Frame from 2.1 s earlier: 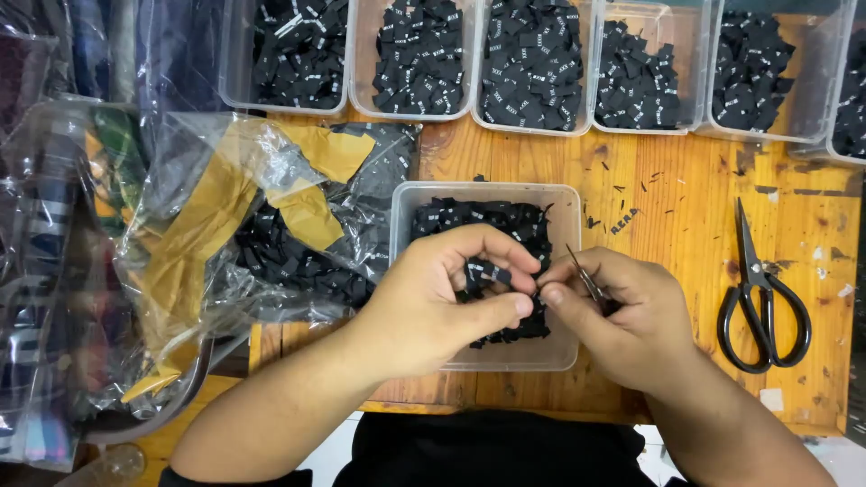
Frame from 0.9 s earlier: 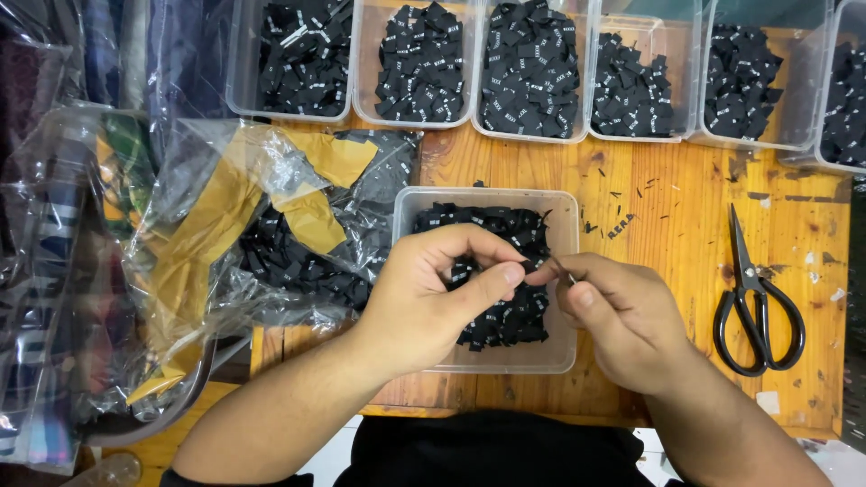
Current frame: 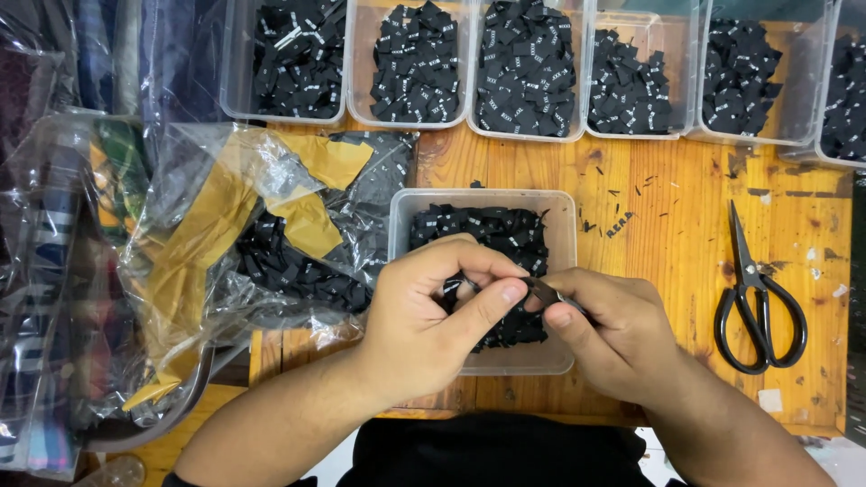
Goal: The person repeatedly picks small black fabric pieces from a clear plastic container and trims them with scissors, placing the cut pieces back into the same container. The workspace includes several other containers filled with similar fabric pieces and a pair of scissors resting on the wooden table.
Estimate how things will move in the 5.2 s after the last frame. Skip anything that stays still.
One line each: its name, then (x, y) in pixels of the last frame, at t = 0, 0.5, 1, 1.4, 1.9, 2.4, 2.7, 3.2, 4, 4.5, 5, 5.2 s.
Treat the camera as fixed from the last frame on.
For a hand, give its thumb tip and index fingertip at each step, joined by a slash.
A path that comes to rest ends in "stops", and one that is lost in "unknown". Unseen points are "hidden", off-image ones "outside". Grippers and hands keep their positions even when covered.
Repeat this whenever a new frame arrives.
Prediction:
small black thread snips: (558, 298) (559, 298) (560, 298) (589, 295) (613, 279) (611, 274) (609, 275) (600, 283) (598, 293) (593, 302) (583, 307) (586, 305)
black fabric label: (530, 284) (532, 287) (535, 290) (536, 297) (545, 297) (546, 292) (542, 291) (535, 291) (533, 291) (537, 298) (541, 293) (530, 286)
small bunch of black printed labels: (452, 288) (456, 292) (457, 296) (458, 303) (470, 303) (467, 309) (470, 300) (464, 299) stops
left hand: (516, 285)/(521, 275) (523, 288)/(525, 278) (524, 291)/(526, 281) (539, 306)/(537, 282) (522, 288)/(542, 294) (512, 304)/(535, 304) (540, 307)/(534, 296) (529, 299)/(525, 297) (535, 306)/(525, 298) (531, 304)/(521, 305) (536, 306)/(531, 295) (523, 296)/(521, 290)
right hand: (553, 312)/(530, 296) (552, 314)/(531, 297) (552, 311)/(533, 294) (558, 310)/(549, 294) (570, 285)/(567, 296) (571, 281)/(568, 292) (569, 281)/(567, 292) (557, 288)/(556, 285) (552, 297)/(550, 290) (547, 307)/(551, 307) (536, 314)/(546, 314) (541, 313)/(542, 307)

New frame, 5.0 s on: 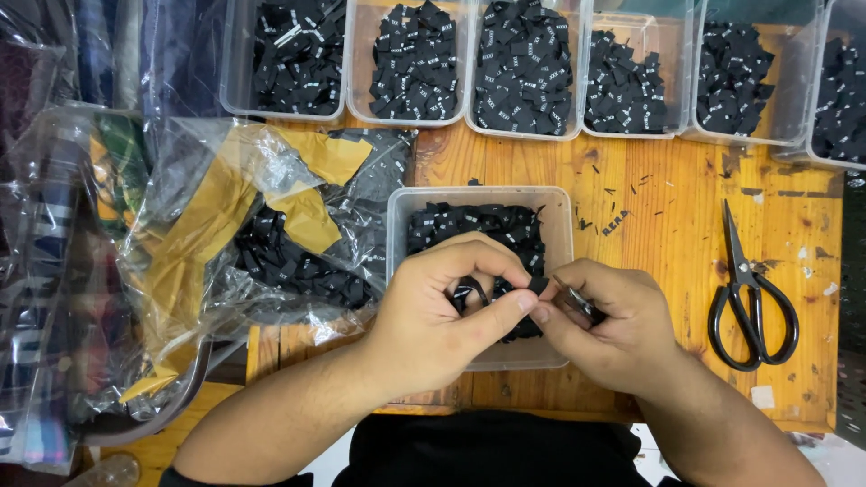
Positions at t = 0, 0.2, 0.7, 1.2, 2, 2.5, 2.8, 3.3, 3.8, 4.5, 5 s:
small black thread snips: (579, 302) (581, 299) (569, 293) (557, 291) stops
left hand: (532, 299)/(527, 288) (520, 289)/(518, 284) (526, 285)/(538, 274) (519, 286)/(523, 282) (521, 287)/(523, 281) (521, 286)/(522, 283) (520, 284)/(523, 280) (521, 285)/(523, 278) (524, 287)/(524, 283) stops
right hand: (532, 308)/(543, 308) (538, 307)/(538, 302) (565, 307)/(537, 291) (553, 310)/(532, 281) (548, 308)/(532, 284) (548, 307)/(529, 287) (555, 302)/(537, 273) (547, 306)/(529, 284) stops

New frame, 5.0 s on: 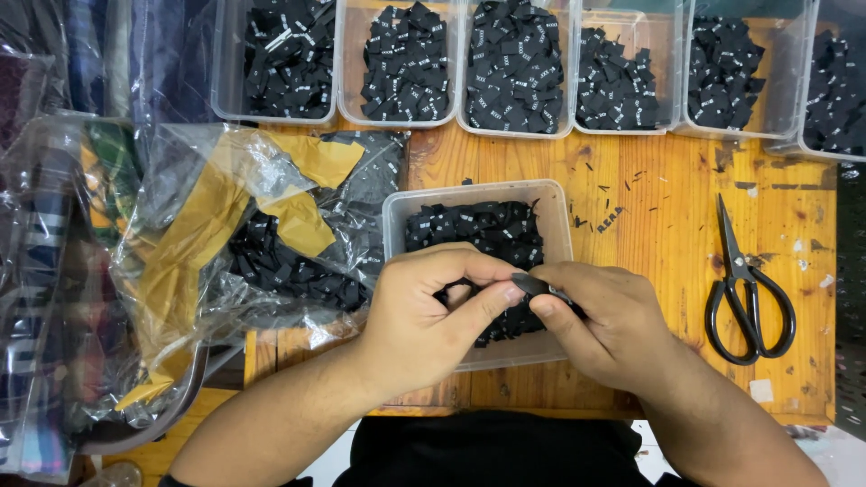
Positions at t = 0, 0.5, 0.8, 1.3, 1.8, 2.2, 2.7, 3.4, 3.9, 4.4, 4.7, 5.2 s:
small black thread snips: (551, 291) (563, 283) (572, 285) (585, 290) (606, 272) (600, 276) (609, 272) (605, 277) (633, 255) (566, 282) (557, 282) (553, 284)
black fabric label: (522, 281) (528, 281) (528, 284) (529, 282) (538, 280) (540, 279) (530, 279) (536, 290) (534, 287) (517, 271) stops
left hand: (518, 288)/(521, 282) (520, 286)/(531, 276) (517, 286)/(535, 262) (521, 297)/(533, 265) (505, 293)/(530, 273) (525, 299)/(530, 278) (508, 285)/(517, 290) (519, 296)/(525, 309) (517, 295)/(522, 304) (500, 274)/(505, 282) (504, 277)/(507, 288) (505, 279)/(510, 287)
right hand: (539, 303)/(522, 284) (553, 298)/(536, 274) (534, 301)/(535, 270) (543, 293)/(547, 292) (564, 274)/(567, 276) (558, 279)/(559, 280) (570, 269)/(562, 269) (563, 278)/(559, 275) (584, 249)/(588, 243) (566, 292)/(529, 274) (562, 294)/(521, 268) (554, 297)/(516, 275)

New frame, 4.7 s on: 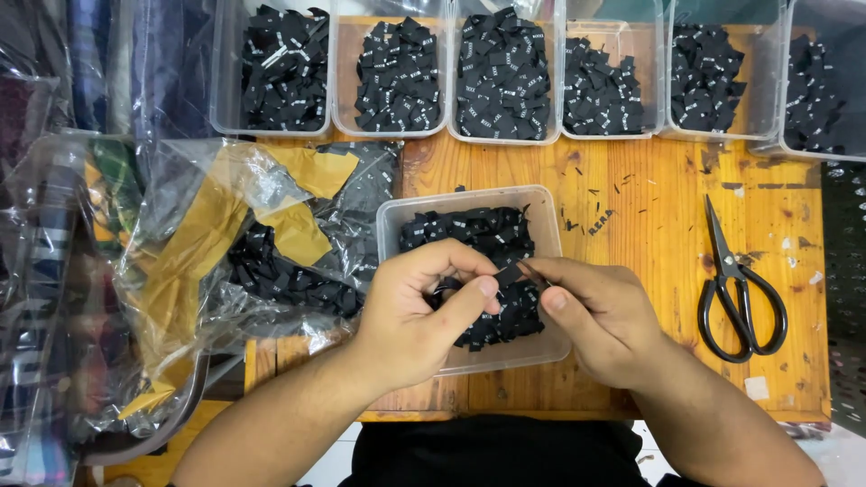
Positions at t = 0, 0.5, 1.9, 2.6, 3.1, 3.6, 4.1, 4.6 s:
left hand: (494, 280)/(497, 291) (495, 282)/(500, 289) (497, 282)/(501, 293) (496, 285)/(505, 289) (493, 282)/(499, 290) (494, 284)/(500, 289) (495, 283)/(501, 291) (513, 298)/(514, 291)
right hand: (551, 295)/(512, 271) (543, 298)/(507, 278) (544, 297)/(515, 275) (538, 301)/(514, 284) (555, 297)/(521, 293) (551, 295)/(519, 309) stops

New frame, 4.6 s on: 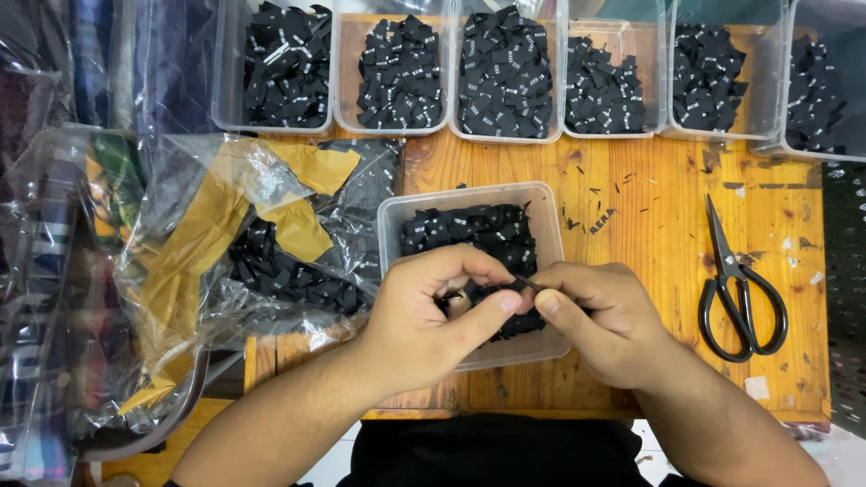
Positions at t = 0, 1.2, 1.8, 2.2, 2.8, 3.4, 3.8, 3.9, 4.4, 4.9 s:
small black thread snips: (543, 289) (541, 293) (542, 293) (544, 292) (543, 296) (551, 290) (544, 297) (545, 297) (569, 268) (614, 241)
black fabric label: (517, 285) (510, 279) (510, 279) (513, 278) (514, 283) (518, 278) (516, 286) (517, 287) (515, 275) (551, 245)
small bunch of black printed labels: (449, 296) (444, 297) (441, 299) (442, 297) (443, 301) (439, 298) (447, 305) (447, 304) (450, 312) (436, 279)
left hand: (515, 295)/(515, 288) (505, 285)/(510, 283) (505, 286)/(506, 283) (507, 285)/(508, 285) (508, 288)/(513, 287) (505, 285)/(509, 284) (512, 290)/(515, 298) (513, 291)/(515, 299) (501, 289)/(520, 239) (452, 255)/(491, 238)
right hand: (542, 302)/(519, 304) (530, 304)/(509, 289) (530, 305)/(511, 285) (531, 304)/(513, 286) (531, 307)/(510, 291) (541, 302)/(518, 284) (533, 308)/(511, 301) (534, 308)/(511, 299) (545, 284)/(533, 269) (574, 241)/(577, 245)

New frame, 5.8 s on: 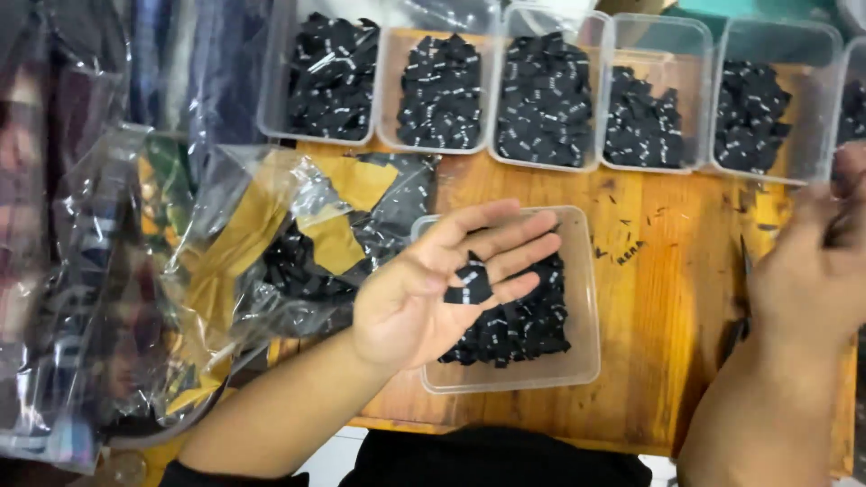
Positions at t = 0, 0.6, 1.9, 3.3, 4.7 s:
small black thread snips: (842, 216) (663, 288) (521, 265) (626, 225) (596, 115)
small bunch of black printed labels: (467, 283) (467, 277) (484, 287) (420, 281) hidden
left hand: (452, 281)/(515, 210) (426, 247)/(500, 226) (447, 229)/(520, 214) (475, 267)/(480, 264) (469, 237)/(469, 237)
right hand: (824, 185)/(836, 153) (616, 261)/(621, 243) (498, 271)/(490, 258) (578, 218)/(569, 201) (556, 122)/(558, 114)

